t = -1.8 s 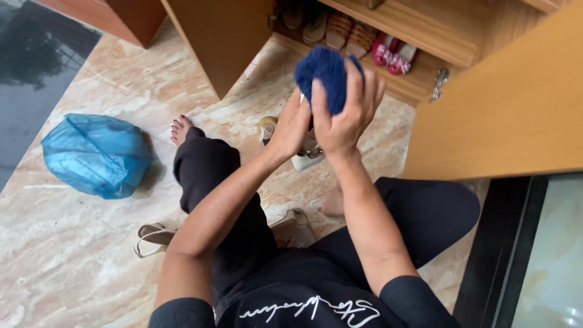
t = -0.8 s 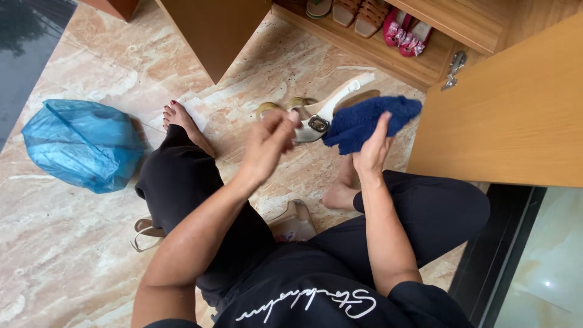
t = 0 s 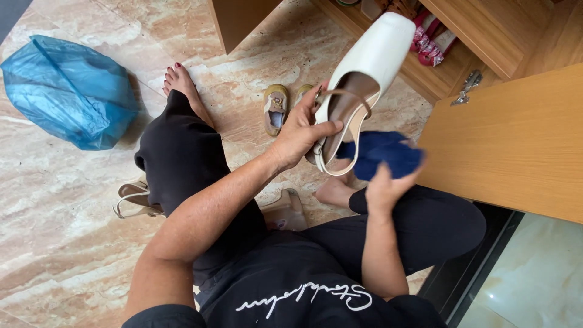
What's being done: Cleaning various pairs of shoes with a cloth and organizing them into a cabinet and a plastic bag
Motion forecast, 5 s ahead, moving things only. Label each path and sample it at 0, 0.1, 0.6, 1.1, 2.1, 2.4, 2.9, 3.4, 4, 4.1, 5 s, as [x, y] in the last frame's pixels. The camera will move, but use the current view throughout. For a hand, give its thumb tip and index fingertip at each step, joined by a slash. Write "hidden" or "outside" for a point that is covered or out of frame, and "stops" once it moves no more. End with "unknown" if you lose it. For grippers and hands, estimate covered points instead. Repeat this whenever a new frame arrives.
dark blue cloth: [383, 153] [413, 148] [457, 74] [394, 78] [443, 109] [459, 119] [482, 130] [486, 130] [416, 106] [380, 116] [406, 92]
white slingback heeled shoe: [362, 87] [356, 99] [363, 130] [348, 126] [389, 129] [393, 134] [409, 130] [419, 121] [371, 94] [359, 82] [342, 106]
left hand: [340, 128]/[331, 80] [336, 130]/[332, 85] [341, 143]/[345, 101] [338, 131]/[333, 100] [366, 134]/[369, 123] [356, 120]/[360, 131] [343, 115]/[349, 118] [360, 146]/[353, 135] [348, 111]/[334, 100] [345, 100]/[337, 92] [343, 125]/[346, 133]
right hand: [383, 161]/[420, 149] [413, 150]/[440, 140] [440, 81]/[484, 70] [384, 88]/[397, 70] [427, 110]/[398, 100] [436, 119]/[426, 104] [448, 124]/[466, 112] [453, 120]/[472, 112] [394, 107]/[402, 95] [358, 126]/[381, 99] [422, 94]/[398, 68]

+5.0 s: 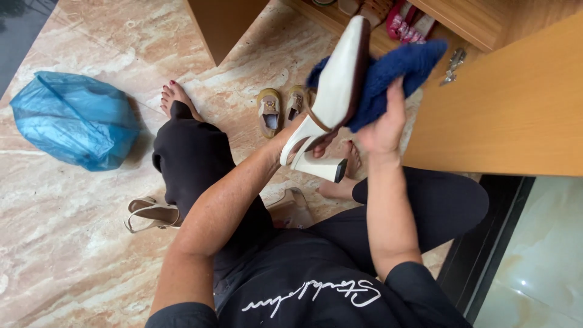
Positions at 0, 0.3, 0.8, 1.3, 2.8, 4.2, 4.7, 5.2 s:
dark blue cloth: [390, 77] [397, 107] [471, 42] [378, 104] [319, 164] [354, 77] [340, 137] [338, 151]
white slingback heeled shoe: [330, 98] [320, 74] [349, 88] [310, 64] [317, 53] [308, 93] [282, 105] [287, 120]
left hand: [333, 117]/[337, 125] [315, 77]/[320, 87] [318, 96]/[317, 79] [296, 65]/[300, 64] [306, 66]/[294, 25] [320, 91]/[327, 95] [276, 88]/[291, 75] [289, 108]/[293, 107]
right hand: [405, 77]/[380, 55] [395, 109]/[398, 84] [453, 46]/[506, 20] [383, 96]/[406, 76] [310, 178]/[322, 150] [359, 78]/[351, 48] [347, 138]/[330, 125] [328, 152]/[328, 139]

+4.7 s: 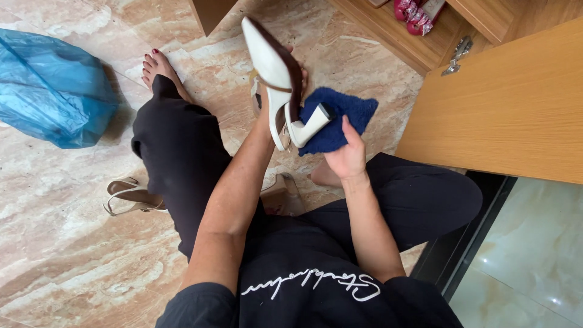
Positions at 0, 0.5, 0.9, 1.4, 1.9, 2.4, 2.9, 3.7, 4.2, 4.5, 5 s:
dark blue cloth: [339, 117] [337, 131] [366, 123] [371, 49] [357, 84] [355, 102] [410, 103] [376, 121] [365, 128] [361, 115] [352, 98]
white slingback heeled shoe: [278, 80] [280, 97] [301, 104] [327, 133] [334, 111] [329, 128] [362, 92] [304, 108] [245, 82] stops
left hand: [272, 60]/[289, 47] [284, 83]/[289, 83] [306, 82]/[330, 94] [343, 132]/[349, 143] [319, 104]/[322, 84] [315, 106]/[321, 94] [330, 102]/[323, 111] [317, 108]/[316, 116] [247, 79]/[250, 87] [189, 40]/[181, 46] [121, 169]/[128, 180]
right hand: [347, 118]/[329, 104] [326, 132]/[327, 118] [371, 122]/[358, 112] [366, 57]/[387, 33] [345, 97]/[355, 72] [349, 113]/[355, 88] [399, 101]/[428, 89] [367, 123]/[378, 114] [358, 130]/[370, 119] [374, 114]/[354, 97] [380, 100]/[348, 88]

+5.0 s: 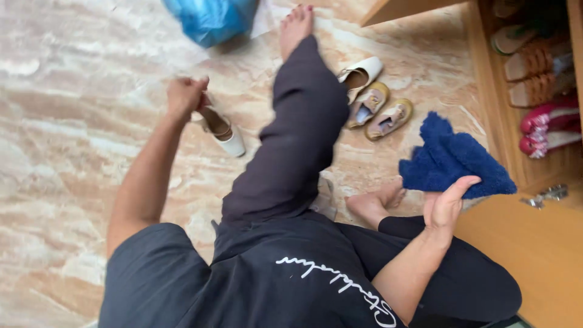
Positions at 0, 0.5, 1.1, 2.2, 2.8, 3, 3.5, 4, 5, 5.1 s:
dark blue cloth: [451, 162] [435, 168] [473, 191] [478, 218] [489, 207] [502, 217] [508, 225] [461, 223] [510, 227] [499, 221]
white slingback heeled shoe: [219, 126] [206, 126] [388, 118] [540, 198] [570, 313] [522, 261] [498, 237] [544, 224] [425, 179] [441, 186]
left hand: [207, 79]/[205, 91] [242, 147]/[226, 137] outside/[270, 25] [440, 213]/[449, 205] [431, 256]/[423, 238] [433, 241]/[436, 226] [463, 205]/[447, 206] [455, 191]/[465, 194] [490, 217]/[523, 193] [477, 232]/[516, 220]
right hand: [479, 182]/[452, 151] [456, 173]/[432, 155] [520, 224]/[498, 171] [471, 233]/[500, 221] [489, 209]/[494, 185] [496, 214]/[504, 203] [512, 223]/[514, 214] [455, 216]/[478, 216] [499, 224]/[505, 214] [490, 220]/[491, 212]

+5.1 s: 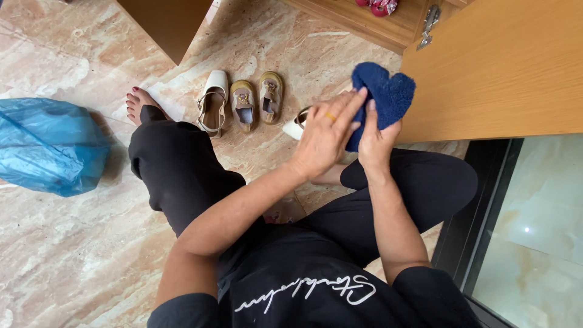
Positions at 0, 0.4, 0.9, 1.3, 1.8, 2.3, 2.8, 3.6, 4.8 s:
dark blue cloth: [381, 96] [409, 125] [391, 128] [328, 109] [385, 153] [325, 131] [377, 51] [374, 76] [318, 101]
white slingback heeled shoe: [299, 124] [340, 101] [304, 61] [320, 49] [305, 66] [302, 54] [330, 104] [309, 99] [302, 148]
left hand: [358, 127]/[364, 94] [314, 102]/[336, 123] [296, 68]/[295, 63] [308, 78]/[298, 49] [279, 64]/[293, 39] [279, 63]/[288, 50] [309, 88]/[341, 99] [304, 90]/[319, 116] [302, 91]/[338, 78]
right hand: [373, 103]/[372, 95] [401, 127]/[404, 107] [377, 125]/[443, 88] [331, 111]/[331, 85] [387, 142]/[372, 120] [328, 122]/[350, 103] [381, 54]/[394, 16] [377, 75]/[391, 47] [321, 82]/[335, 55]

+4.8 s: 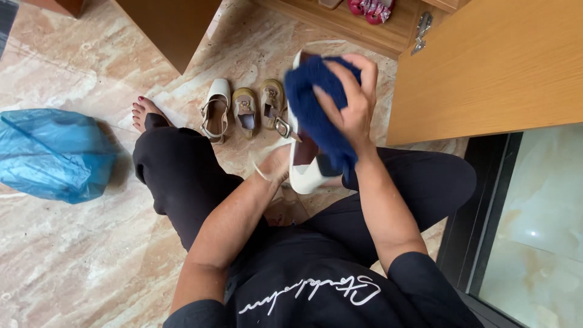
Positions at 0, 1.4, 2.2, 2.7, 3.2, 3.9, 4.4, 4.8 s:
dark blue cloth: [319, 105] [323, 139] [322, 153] [297, 155] [317, 161] [309, 122] [289, 83] [302, 78]
white slingback heeled shoe: [304, 150] [305, 90] [301, 104] [290, 102] [284, 98] [289, 110] [282, 109] [288, 106]
left hand: [304, 95]/[337, 83] [316, 115]/[281, 80] [299, 111]/[295, 79] [263, 98]/[299, 89] [251, 78]/[283, 80] [272, 88]/[291, 86] [263, 87]/[276, 83] [275, 82]/[276, 72]
right hand: [322, 87]/[335, 61] [333, 107]/[307, 102] [333, 129]/[313, 123] [303, 152]/[297, 123] [327, 174]/[317, 147] [304, 128]/[303, 112] [283, 69]/[282, 50] [292, 65]/[300, 67]

